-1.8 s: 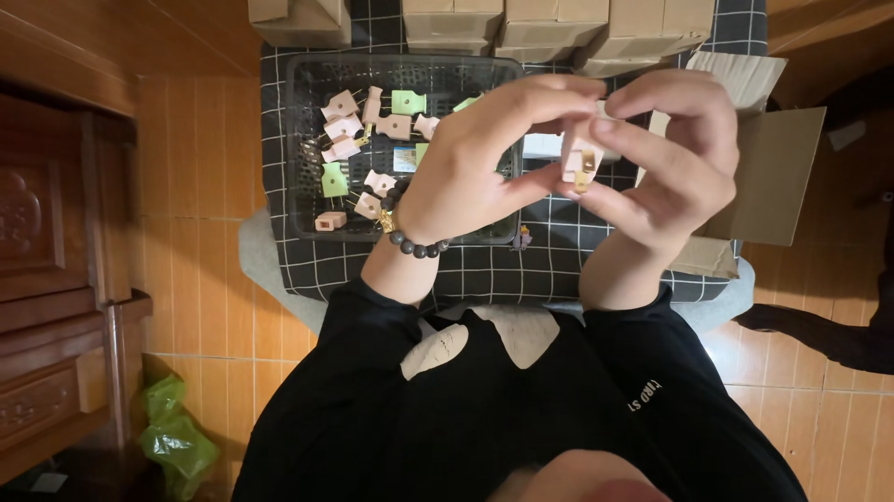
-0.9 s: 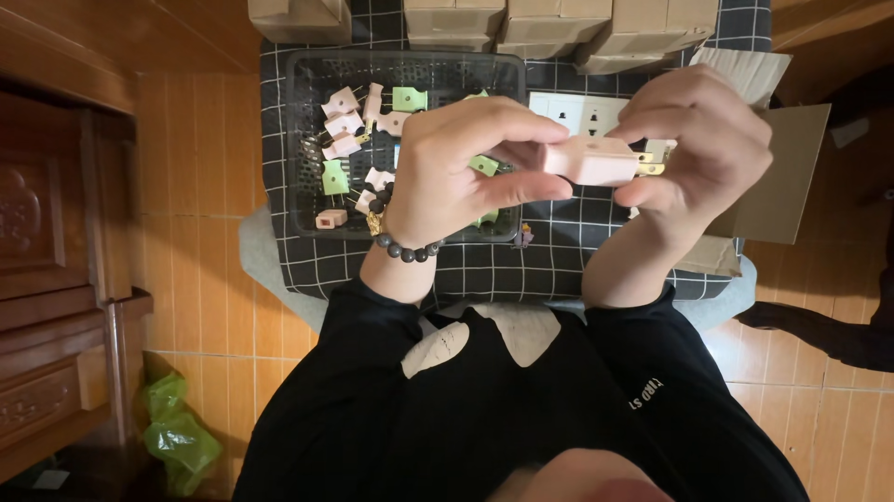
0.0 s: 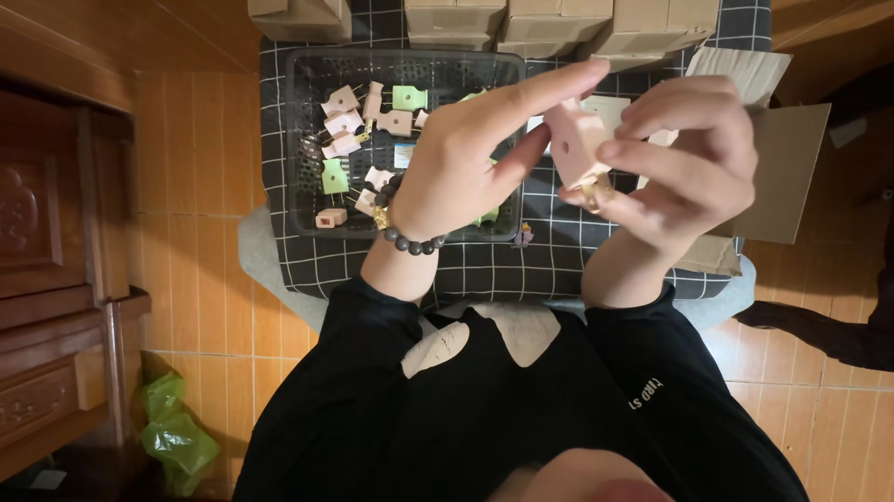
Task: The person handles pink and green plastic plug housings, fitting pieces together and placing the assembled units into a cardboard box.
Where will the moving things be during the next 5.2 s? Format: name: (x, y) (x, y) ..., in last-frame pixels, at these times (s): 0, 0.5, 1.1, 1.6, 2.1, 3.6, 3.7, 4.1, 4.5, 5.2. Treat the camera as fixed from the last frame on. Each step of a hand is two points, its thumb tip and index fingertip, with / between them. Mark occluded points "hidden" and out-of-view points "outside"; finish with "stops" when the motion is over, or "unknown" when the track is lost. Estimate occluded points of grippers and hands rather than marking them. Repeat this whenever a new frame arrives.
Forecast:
pink plastic plug: (578, 144) (605, 147) (603, 137) (576, 146) (598, 158) (596, 139) (596, 139) (590, 128) (573, 137) (586, 157)
left hand: (537, 129)/(576, 84) (557, 174)/(555, 113) (558, 159)/(556, 112) (556, 159)/(571, 107) (586, 170)/(594, 125) (562, 139)/(577, 131) (560, 143)/(575, 136) (555, 155)/(574, 153) (551, 157)/(565, 79) (579, 174)/(583, 132)
right hand: (574, 188)/(601, 153) (618, 192)/(645, 108) (612, 178)/(636, 100) (590, 180)/(619, 121) (600, 178)/(595, 99) (612, 154)/(621, 126) (613, 153)/(620, 127) (606, 169)/(617, 136) (582, 180)/(631, 158) (575, 150)/(590, 113)

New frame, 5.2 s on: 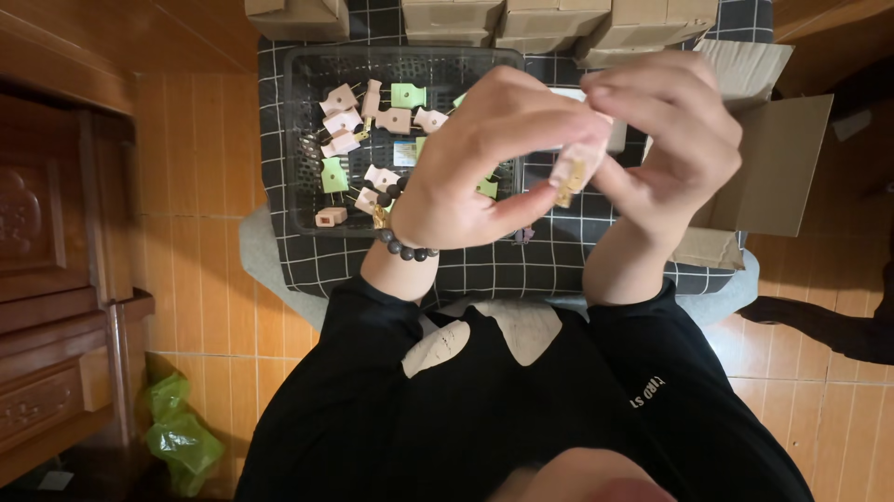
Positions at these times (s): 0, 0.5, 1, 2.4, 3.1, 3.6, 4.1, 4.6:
pink plastic plug: (583, 151) (598, 136) (596, 136) (590, 141) (588, 126) (590, 154) (511, 157) (554, 105)
left hand: (576, 168)/(577, 125) (575, 155)/(575, 103) (567, 151)/(573, 110) (554, 158)/(569, 144) (553, 161)/(538, 72) (580, 179)/(586, 132) (533, 199)/(524, 117) (545, 112)/(537, 94)
right hand: (571, 144)/(586, 106) (609, 144)/(618, 101) (605, 164)/(632, 123) (612, 170)/(629, 144) (603, 148)/(655, 100) (579, 139)/(588, 101) (514, 179)/(514, 144) (534, 168)/(529, 149)

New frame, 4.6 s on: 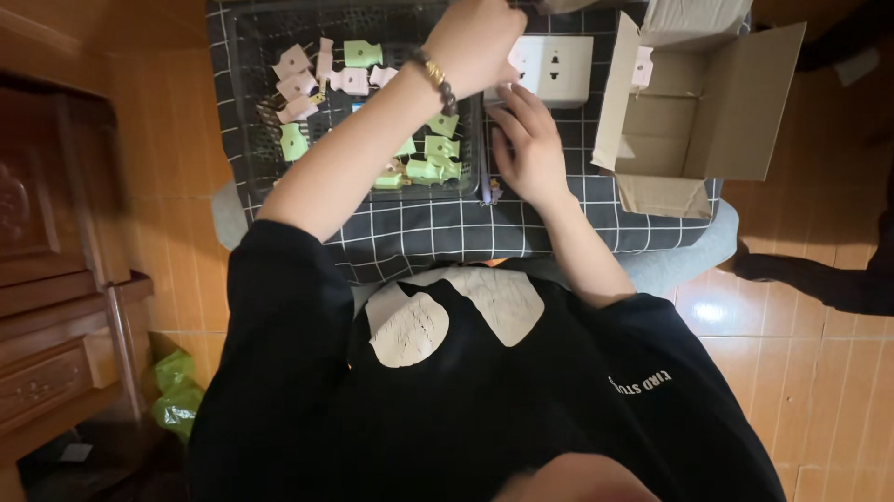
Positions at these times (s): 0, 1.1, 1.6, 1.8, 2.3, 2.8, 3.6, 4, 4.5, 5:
pink plastic plug: (515, 63) hidden hidden hidden hidden (506, 151) (680, 63) (671, 62) (658, 60) (658, 60)
right hand: (495, 131)/(488, 111) (509, 138)/(526, 91) (504, 136)/(525, 116) (501, 132)/(532, 92) (511, 133)/(533, 89) (506, 171)/(512, 148) (677, 82)/(681, 85) (669, 77)/(682, 74) (677, 19)/(690, 90) (478, 152)/(492, 170)

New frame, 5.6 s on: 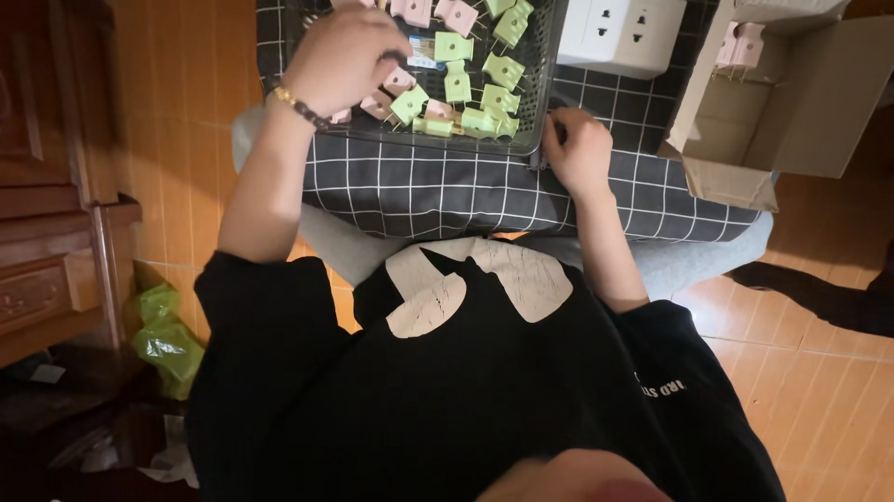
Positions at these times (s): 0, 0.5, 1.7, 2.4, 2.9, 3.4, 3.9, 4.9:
pink plastic plug: (398, 81) (399, 85) outside outside outside outside outside outside
left hand: (402, 65)/(411, 64) (405, 99)/(401, 96) outside outside outside outside outside outside
right hand: (545, 122)/(547, 133) (548, 129)/(546, 133) outside outside outside outside outside outside

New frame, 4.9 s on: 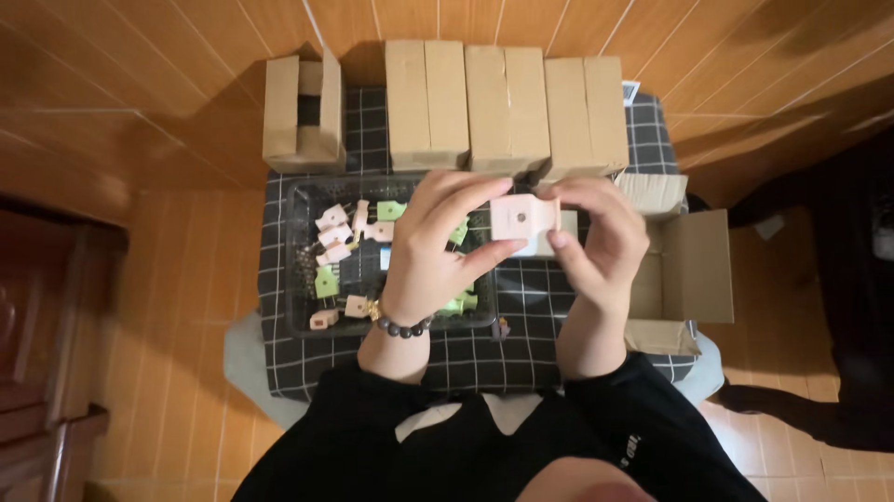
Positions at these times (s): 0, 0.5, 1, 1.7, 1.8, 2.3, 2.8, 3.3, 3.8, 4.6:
pink plastic plug: (524, 218) (529, 224) (534, 251) (541, 252) (538, 252) (535, 262) (553, 262) (547, 258) (547, 257) (543, 248)
left hand: (520, 235)/(509, 183) (527, 240)/(525, 194) (523, 281)/(512, 227) (525, 284)/(518, 230) (528, 288)/(516, 230) (536, 286)/(533, 240) (531, 297)/(518, 246) (534, 272)/(542, 224) (522, 274)/(529, 228) (544, 281)/(543, 244)
right hand: (542, 231)/(547, 198) (542, 244)/(550, 218) (554, 266)/(560, 235) (557, 267)/(571, 233) (554, 260)/(563, 228) (514, 273)/(528, 226) (576, 276)/(579, 251) (535, 297)/(569, 271) (562, 285)/(589, 251) (548, 249)/(554, 229)

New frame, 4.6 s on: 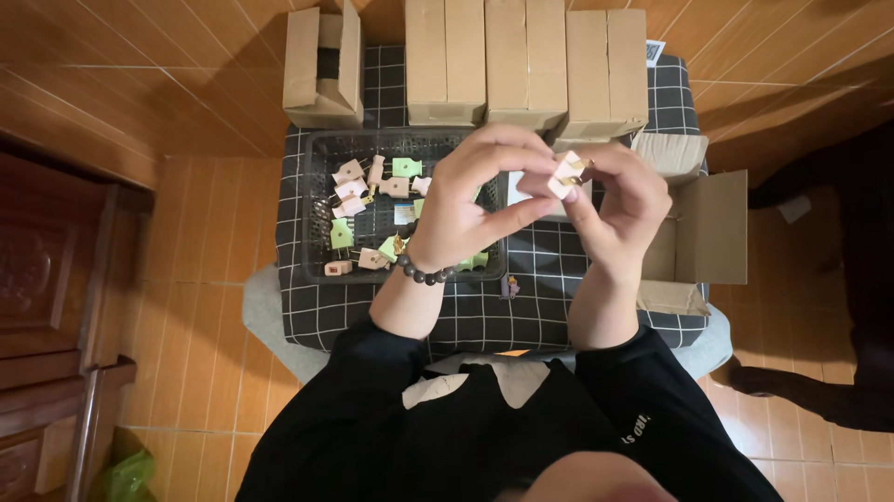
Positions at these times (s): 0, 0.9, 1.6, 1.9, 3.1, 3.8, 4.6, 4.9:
left hand: (554, 208)/(554, 166) (545, 185)/(559, 151) (553, 197)/(557, 158) (541, 193)/(541, 156) (519, 189)/(522, 146) (518, 183)/(524, 143) (520, 192)/(525, 151) (536, 207)/(532, 155)
right hand: (559, 181)/(566, 164) (552, 191)/(582, 150) (539, 203)/(570, 165) (555, 215)/(581, 164) (559, 203)/(575, 157) (559, 201)/(584, 159) (568, 216)/(586, 167) (544, 197)/(558, 159)

